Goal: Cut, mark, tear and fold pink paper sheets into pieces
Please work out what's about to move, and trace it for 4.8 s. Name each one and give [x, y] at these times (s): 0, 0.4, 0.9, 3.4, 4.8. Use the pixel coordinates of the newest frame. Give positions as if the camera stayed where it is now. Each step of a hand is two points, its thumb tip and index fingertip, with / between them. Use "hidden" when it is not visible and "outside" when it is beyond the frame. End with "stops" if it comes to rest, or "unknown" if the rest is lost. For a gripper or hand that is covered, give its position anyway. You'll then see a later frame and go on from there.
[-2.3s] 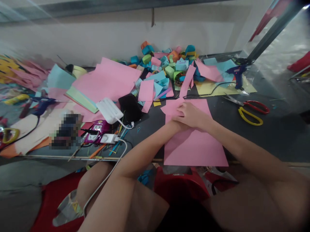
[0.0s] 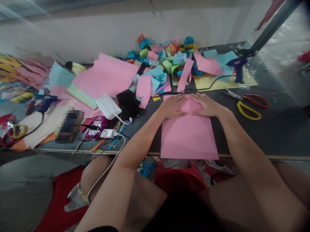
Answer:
large pink paper sheet: [189, 130] [188, 129] [188, 128] [190, 128] [190, 115]
small pink paper square: [175, 105] [156, 107] [153, 109] [103, 75] [103, 75]
left hand: [187, 114]/[187, 98] [175, 112]/[174, 100] [165, 112]/[169, 97] [192, 116]/[193, 106] [178, 91]/[175, 87]
right hand: [190, 114]/[188, 96] [190, 114]/[188, 96] [190, 114]/[188, 96] [197, 104]/[202, 104] [194, 95]/[196, 94]

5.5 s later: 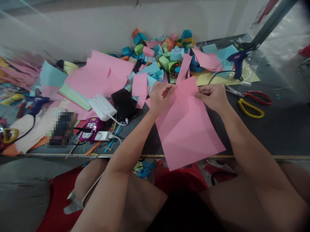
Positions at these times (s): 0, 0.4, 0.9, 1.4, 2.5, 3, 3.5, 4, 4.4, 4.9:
large pink paper sheet: [188, 125] [189, 125] [190, 112] [171, 93] [191, 109] [188, 105] [188, 106] [191, 107] [190, 105] [193, 104]
left hand: [174, 86]/[174, 88] [175, 86]/[174, 90] [165, 79]/[166, 83] [156, 103]/[162, 96] [161, 122]/[170, 121] [162, 111]/[158, 113] unknown
right hand: [191, 94]/[195, 94] [190, 95]/[195, 95] [194, 88]/[197, 88] [198, 110]/[187, 111] [224, 124]/[214, 127] [212, 108]/[217, 109] [214, 106]/[215, 104] [188, 112]/[187, 100] [186, 115]/[185, 101] [178, 110]/[175, 102]

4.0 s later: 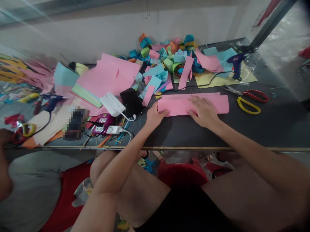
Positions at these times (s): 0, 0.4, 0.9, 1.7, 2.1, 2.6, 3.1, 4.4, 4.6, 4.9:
large pink paper sheet: [193, 104] [192, 103] [195, 102] [200, 102] [197, 102] [192, 103] [192, 105] [193, 101] stops
left hand: [167, 111]/[162, 106] [169, 112]/[161, 101] [170, 111]/[161, 100] [170, 113]/[171, 103] [172, 112]/[175, 104] [172, 113]/[175, 105] [170, 113]/[175, 105] [171, 113]/[172, 104] [167, 111]/[170, 104] [165, 107]/[169, 104]
right hand: [190, 109]/[189, 98] [188, 112]/[187, 100] [181, 107]/[179, 100] [185, 104]/[185, 95] [191, 97]/[189, 93] [205, 97]/[206, 102] [212, 97]/[212, 96] [188, 106]/[180, 98] [188, 107]/[179, 100] [184, 111]/[180, 100]

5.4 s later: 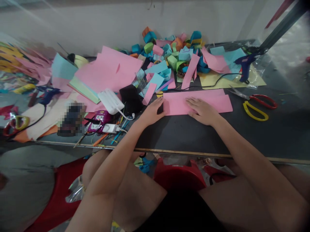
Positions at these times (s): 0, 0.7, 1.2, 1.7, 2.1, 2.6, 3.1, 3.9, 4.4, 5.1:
large pink paper sheet: [196, 102] [196, 103] [195, 103] [195, 103] [194, 103] [195, 103] [197, 103] [197, 102] [191, 106] [190, 107]
left hand: [164, 112]/[164, 99] [164, 113]/[165, 99] [165, 113]/[171, 104] [164, 113]/[170, 104] [164, 113]/[170, 104] [164, 111]/[170, 103] [171, 111]/[171, 104] [172, 112]/[172, 101] [164, 108]/[165, 105] [168, 113]/[176, 108]
right hand: [186, 113]/[182, 100] [186, 114]/[180, 103] [187, 113]/[180, 102] [194, 112]/[189, 101] [210, 109]/[208, 97] [209, 109]/[208, 97] [200, 109]/[194, 97] [200, 118]/[193, 109] [195, 125]/[187, 115] [199, 123]/[191, 116]

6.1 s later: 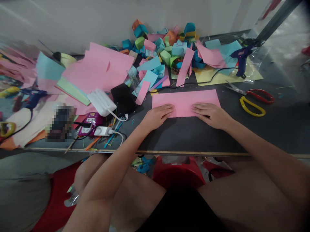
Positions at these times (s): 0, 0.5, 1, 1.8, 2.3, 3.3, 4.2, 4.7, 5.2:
large pink paper sheet: [186, 104] [186, 104] [186, 103] [186, 103] [187, 103] [186, 103] [186, 104] [196, 110] [193, 131]
left hand: [170, 113]/[175, 109] [172, 118]/[176, 115] [173, 117]/[176, 115] [169, 128]/[175, 116] [171, 130]/[175, 115] [165, 129]/[168, 114] [148, 114]/[144, 112] [167, 119]/[168, 109] [173, 112]/[177, 103]
right hand: [197, 114]/[189, 110] [197, 114]/[188, 111] [197, 114]/[188, 112] [206, 127]/[195, 115] [202, 122]/[195, 111] [215, 125]/[205, 111] [216, 115]/[214, 113] [211, 121]/[219, 124] [191, 118]/[184, 107]

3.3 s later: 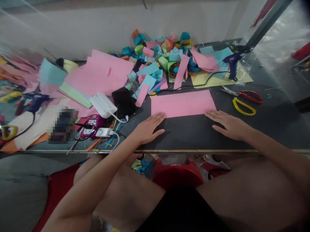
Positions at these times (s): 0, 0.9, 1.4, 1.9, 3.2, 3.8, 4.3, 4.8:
large pink paper sheet: [183, 104] [183, 106] [193, 111] [190, 131] [188, 129] [180, 134] [176, 138] [188, 105]
left hand: [163, 129]/[167, 115] [148, 115]/[143, 114] [166, 120]/[167, 111] [171, 113]/[175, 105] [171, 104]/[172, 96] [177, 107]/[175, 102] [180, 111]/[183, 104] [168, 98]/[168, 100]
right hand: [210, 125]/[201, 112] [211, 116]/[210, 114] [207, 121]/[214, 124] [188, 119]/[181, 108] [181, 104]/[178, 96] [183, 102]/[185, 98] [185, 103]/[184, 102] [212, 83]/[211, 81]

